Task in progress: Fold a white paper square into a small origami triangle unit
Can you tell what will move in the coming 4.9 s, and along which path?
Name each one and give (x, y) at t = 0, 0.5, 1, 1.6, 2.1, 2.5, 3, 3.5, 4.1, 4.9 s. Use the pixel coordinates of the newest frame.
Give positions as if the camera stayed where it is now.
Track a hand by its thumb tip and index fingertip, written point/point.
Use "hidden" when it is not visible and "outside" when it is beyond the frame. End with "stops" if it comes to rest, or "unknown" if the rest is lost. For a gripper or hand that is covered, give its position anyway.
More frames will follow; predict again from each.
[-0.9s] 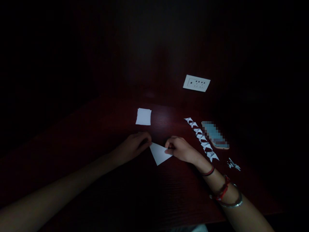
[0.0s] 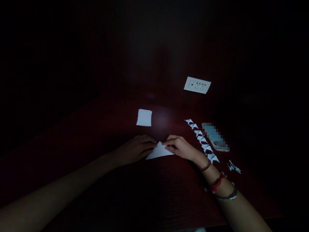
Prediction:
left hand: (153, 151)/(159, 148) (154, 153)/(159, 151) (155, 151)/(159, 149) (153, 152)/(157, 151) (152, 151)/(160, 148) (153, 152)/(160, 147) (147, 160)/(153, 160) (146, 161)/(146, 163) (152, 158)/(157, 151) (148, 160)/(156, 153)
right hand: (167, 148)/(161, 147) (165, 149)/(158, 146) (174, 150)/(170, 154) (179, 144)/(174, 146) (168, 149)/(161, 145) (166, 149)/(158, 145) (166, 149)/(159, 144) (166, 149)/(161, 145) (164, 150)/(163, 144) (165, 146)/(162, 139)

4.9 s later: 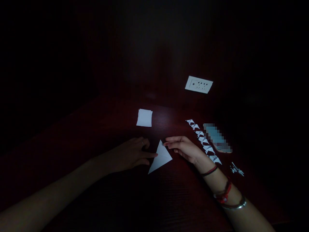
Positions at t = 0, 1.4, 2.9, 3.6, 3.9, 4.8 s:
folded white paper: (162, 157) (161, 158) (162, 161) (156, 158) stops
right hand: (166, 147)/(164, 140) (169, 145)/(166, 137) (167, 150)/(165, 150) (166, 154)/(159, 156) (166, 158)/(158, 161) (167, 159)/(158, 160)

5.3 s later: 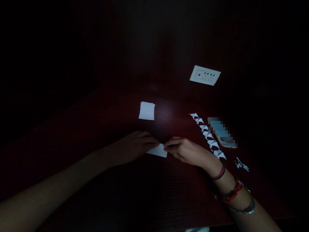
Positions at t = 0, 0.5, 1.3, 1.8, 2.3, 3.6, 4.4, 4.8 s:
right hand: (171, 153)/(163, 154) (173, 154)/(163, 155) (176, 153)/(161, 154) (176, 153)/(161, 154) (169, 147)/(159, 146) (171, 150)/(164, 151) (168, 149)/(161, 145) (169, 149)/(161, 147)

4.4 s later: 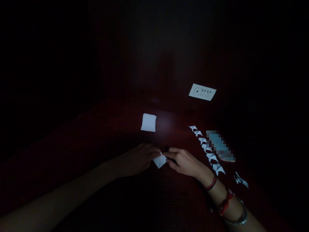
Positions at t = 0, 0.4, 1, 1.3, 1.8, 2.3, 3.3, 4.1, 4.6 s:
folded white paper: (159, 160) (159, 161) (160, 162) (156, 163) (152, 168) (161, 161) (161, 161) (163, 157) (166, 156)
left hand: (150, 161)/(163, 155) (153, 160)/(163, 158) (154, 162)/(164, 159) (147, 169)/(159, 159) (141, 177)/(154, 165) (151, 165)/(164, 158) (151, 166)/(162, 157) (153, 174)/(164, 168) (154, 173)/(165, 166)
right hand: (168, 161)/(162, 158) (169, 162)/(162, 159) (170, 165)/(162, 161) (169, 164)/(161, 156) (165, 165)/(158, 157) (166, 160)/(161, 156) (170, 165)/(174, 167) (167, 158)/(164, 141) (172, 148)/(170, 139)

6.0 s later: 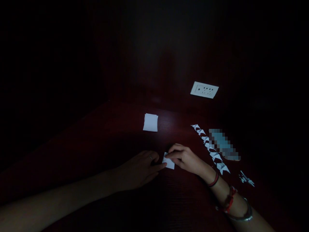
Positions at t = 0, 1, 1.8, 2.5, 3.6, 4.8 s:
right hand: (172, 158)/(163, 159) (174, 158)/(167, 157) (174, 161)/(168, 160) (175, 160)/(172, 162) (176, 159)/(168, 158) (176, 162)/(175, 161)

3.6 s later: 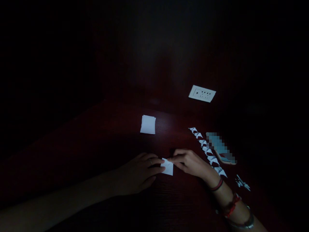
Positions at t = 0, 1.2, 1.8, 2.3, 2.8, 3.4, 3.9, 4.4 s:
right hand: (174, 163)/(165, 162) (174, 166)/(173, 165) (175, 168)/(165, 160) (175, 168)/(165, 160) unknown

